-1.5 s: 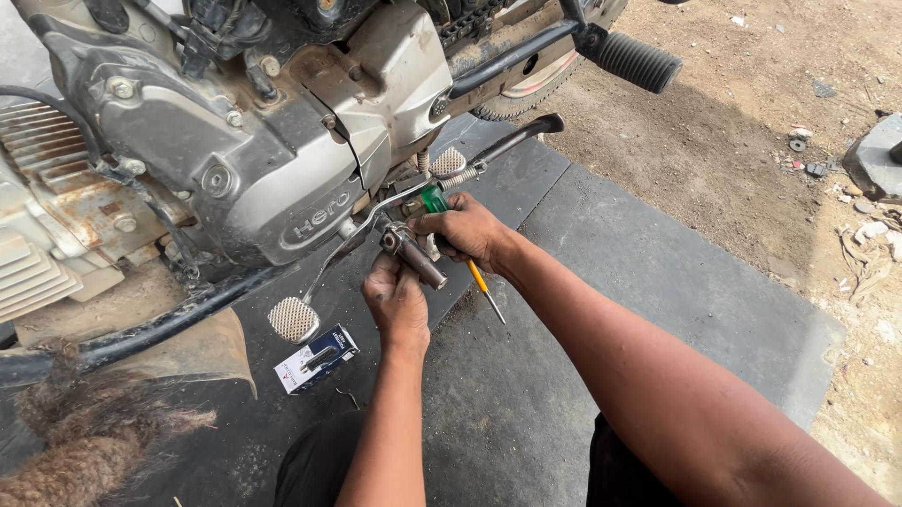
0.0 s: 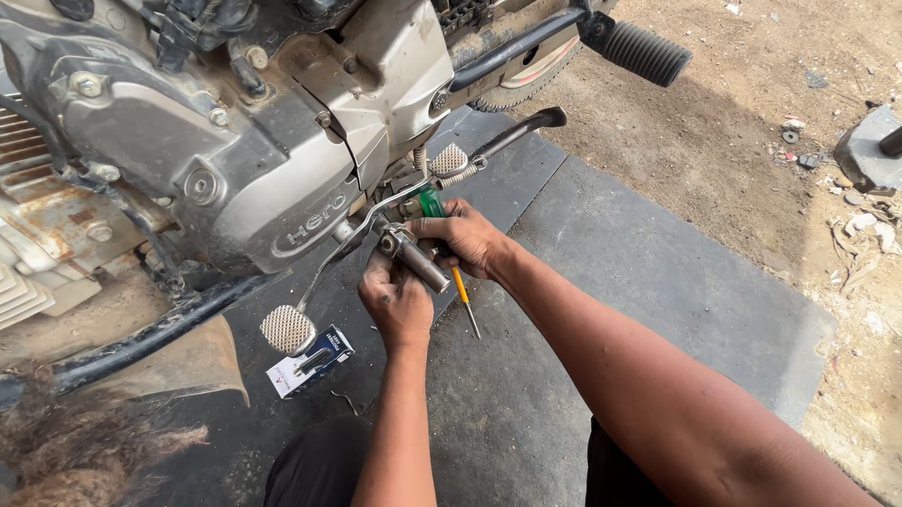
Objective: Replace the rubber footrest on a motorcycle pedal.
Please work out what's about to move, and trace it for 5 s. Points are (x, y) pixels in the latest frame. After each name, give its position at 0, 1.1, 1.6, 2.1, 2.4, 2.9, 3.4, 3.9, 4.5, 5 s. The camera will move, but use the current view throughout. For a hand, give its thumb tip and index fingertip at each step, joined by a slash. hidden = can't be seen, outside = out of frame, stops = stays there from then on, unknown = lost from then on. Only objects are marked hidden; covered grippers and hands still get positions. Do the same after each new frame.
green and yellow screwdriver: (451, 259) (496, 293) (468, 309) (485, 360) (505, 378) (511, 393) (502, 407) (512, 425) (485, 340) (515, 350)
blue and white cardboard box: (310, 362) (292, 367) (409, 327) (450, 361) (471, 376) (484, 395) (475, 413) (468, 404) (437, 370) (408, 385)
left hand: (412, 253)/(419, 245) (342, 352)/(310, 317) (401, 321)/(376, 292) (446, 361)/(436, 322) (471, 388)/(461, 342) (478, 401)/(470, 368) (470, 405)/(464, 384) (460, 350)/(448, 342) (426, 321)/(454, 359) (432, 305)/(459, 343)
right hand: (407, 226)/(402, 227) (455, 280)/(452, 282) (444, 333)/(462, 325) (445, 388)/(459, 366) (468, 404)/(480, 368) (476, 422)/(488, 387) (468, 428)/(478, 392) (467, 412)/(479, 397) (437, 349)/(471, 321) (442, 329)/(466, 307)

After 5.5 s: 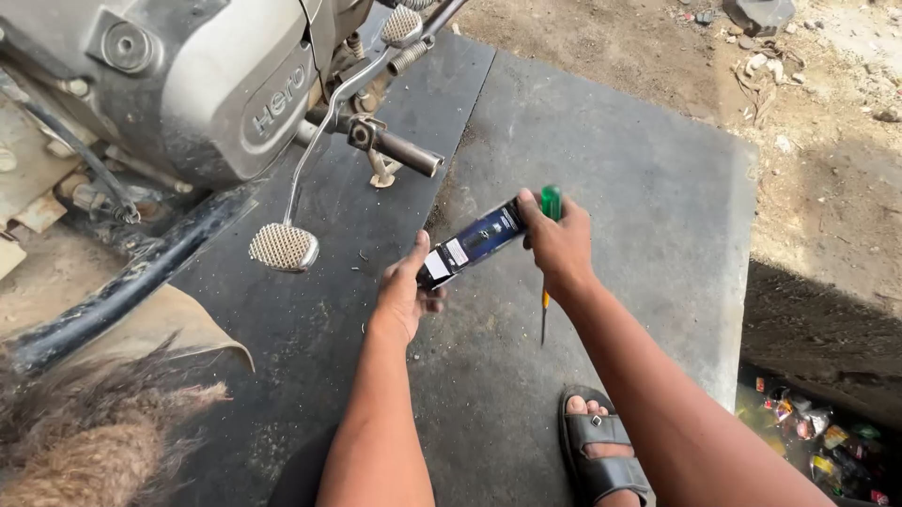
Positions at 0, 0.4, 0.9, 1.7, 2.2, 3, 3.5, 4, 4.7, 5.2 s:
green and yellow screwdriver: (547, 265) (560, 276) (530, 301) (479, 322) (479, 310) (477, 326) (457, 271) (462, 270) (463, 275) (473, 314)
blue and white cardboard box: (476, 241) (495, 237) (457, 268) stops
black ribbed rubber footrest: (427, 280) (401, 274) (370, 266) (414, 320) (409, 317) (414, 321) (408, 322) (416, 326) (413, 324) (410, 316)
left hand: (418, 234)/(439, 262) (366, 254)/(387, 277) (323, 262)/(351, 278) (418, 266)/(423, 282) (400, 258)/(419, 275) (417, 264)/(423, 280) (409, 261)/(419, 282) (420, 263)/(431, 288) (411, 261)/(427, 281) (400, 256)/(421, 273)
right hand: (516, 192)/(522, 200) (536, 208)/(537, 229) (495, 240)/(505, 253) (435, 280)/(435, 288) (427, 271)/(433, 284) (436, 271)/(440, 286) (432, 279)/(434, 279) (442, 282)/(448, 289) (430, 287)/(438, 288) (437, 278)/(430, 276)

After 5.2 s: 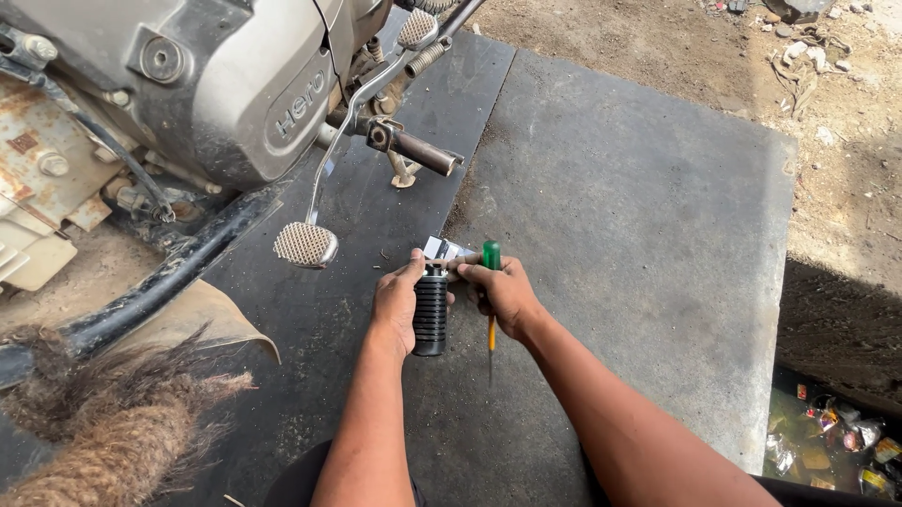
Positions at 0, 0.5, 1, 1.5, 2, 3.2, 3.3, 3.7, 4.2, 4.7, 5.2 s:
green and yellow screwdriver: (492, 310) (477, 316) (482, 308) (486, 302) (468, 329) (487, 352) (486, 347) (495, 342) (491, 344) (497, 340) (521, 359)
black ribbed rubber footrest: (430, 311) (428, 309) (425, 309) (425, 315) (432, 322) (423, 336) (422, 336) (422, 342) (418, 343) (414, 338) (409, 330)
left hand: (420, 252)/(441, 269) (404, 245)/(439, 257) (399, 244)/(434, 253) (405, 249)/(437, 249) (435, 252)/(441, 243) (430, 272)/(435, 291) (430, 271)/(435, 290) (436, 274)/(439, 297) (434, 281)/(436, 300) (426, 278)/(427, 297) (414, 267)/(420, 296)
right hand: (456, 274)/(450, 271) (446, 266)/(442, 272) (448, 261)/(441, 268) (441, 269)/(438, 273) (459, 270)/(456, 279) (455, 300)/(454, 305) (449, 297)/(448, 304) (450, 306)/(450, 311) (448, 315)/(449, 321) (455, 321)/(460, 329) (477, 328)/(482, 328)

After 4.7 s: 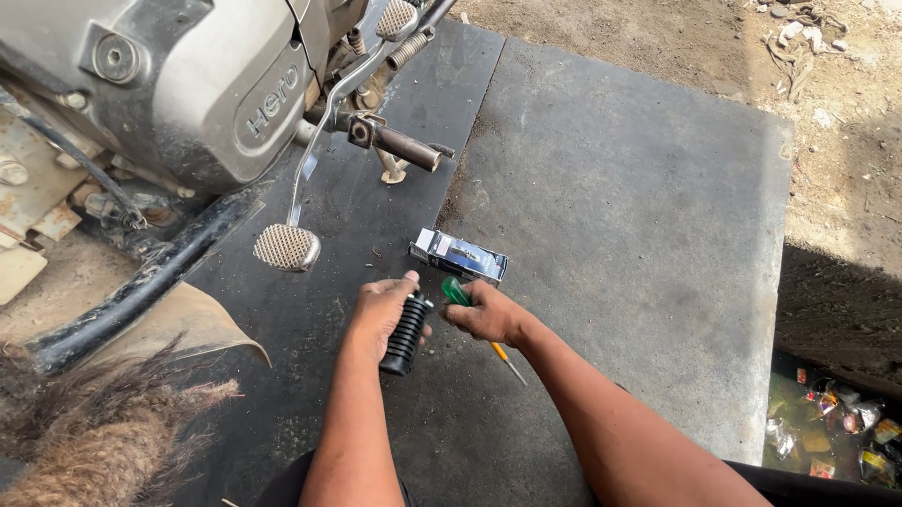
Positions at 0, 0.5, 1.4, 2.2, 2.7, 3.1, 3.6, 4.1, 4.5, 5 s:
green and yellow screwdriver: (486, 334) (513, 353) hidden (477, 355) stops
black ribbed rubber footrest: (406, 334) (400, 326) (407, 307) (415, 324) (426, 306) (432, 275) (419, 269) (411, 275) (414, 266) (422, 274)
left hand: (415, 273)/(418, 292) (404, 262)/(411, 291) (385, 257)/(400, 278) (384, 275)/(376, 280) (398, 270)/(400, 278) (404, 260)/(413, 255) (391, 257)/(396, 256) (395, 256)/(393, 248) (430, 263)/(402, 240) (437, 283)/(419, 248)
right hand: (447, 315)/(452, 323) (470, 322)/(476, 321) (401, 360)/(398, 264) (418, 362)/(403, 275) (423, 355)/(418, 262) (421, 321)/(434, 253) (441, 244)/(419, 258) (418, 258)/(415, 245) (436, 233)/(423, 240) (435, 247)/(445, 252)

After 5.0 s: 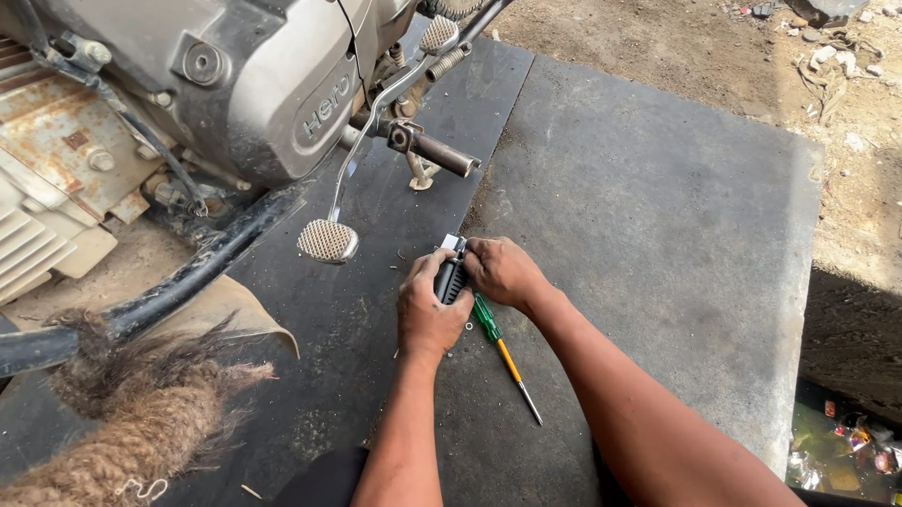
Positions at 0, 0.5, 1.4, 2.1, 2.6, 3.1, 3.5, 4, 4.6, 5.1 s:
green and yellow screwdriver: (502, 349) (502, 349) (502, 349) (499, 346) (500, 325) (486, 252) (537, 198) (469, 233) (475, 249) (464, 245)
black ribbed rubber footrest: (450, 280) (438, 305) (432, 283) (414, 301) (420, 302) (426, 306) (428, 306) (435, 308) (430, 299) (427, 299)
silver metal pivot pin: hidden (440, 271) hidden (408, 267) hidden hidden hidden hidden hidden hidden
left hand: (464, 290)/(448, 255) (450, 302)/(437, 271) (446, 299)/(435, 259) (432, 287)/(421, 284) (402, 272)/(419, 270) (403, 264)/(419, 258) (406, 264)/(426, 257) (415, 264)/(439, 261) (405, 259)/(431, 257) (401, 260)/(426, 259)
right hand: (463, 255)/(472, 260) (476, 270)/(485, 286) (451, 290)/(460, 288) (472, 311)/(502, 315) (493, 313)/(506, 310) (492, 252)/(477, 241) (534, 194)/(535, 178) (468, 232)/(475, 203) (466, 247)/(469, 231) (460, 237)/(471, 219)

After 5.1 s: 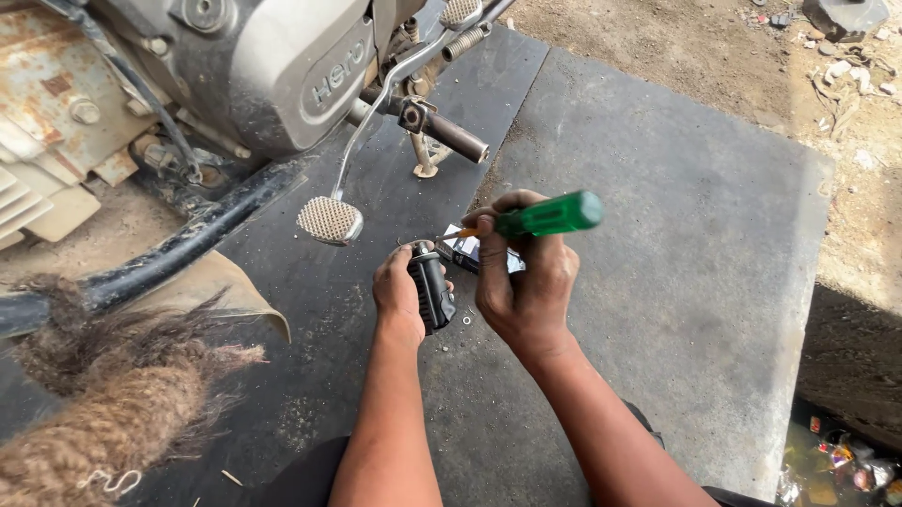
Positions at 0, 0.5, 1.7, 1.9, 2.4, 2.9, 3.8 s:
green and yellow screwdriver: (500, 224) (480, 222) (463, 358) stops
black ribbed rubber footrest: (430, 289) (429, 287) (416, 316) (423, 311) (464, 259) (488, 195) (457, 310)
left hand: (406, 246)/(431, 247) (402, 241)/(429, 243) (412, 276)/(408, 274) (417, 273)/(414, 273) (384, 303)/(370, 278) (366, 309)/(353, 311) (412, 305)/(417, 299)
right hand: (475, 223)/(489, 204) (462, 223)/(470, 206) (426, 361)/(437, 259) (426, 365)/(423, 260) (495, 261)/(452, 237) (522, 197)/(477, 161) (456, 322)/(453, 279)

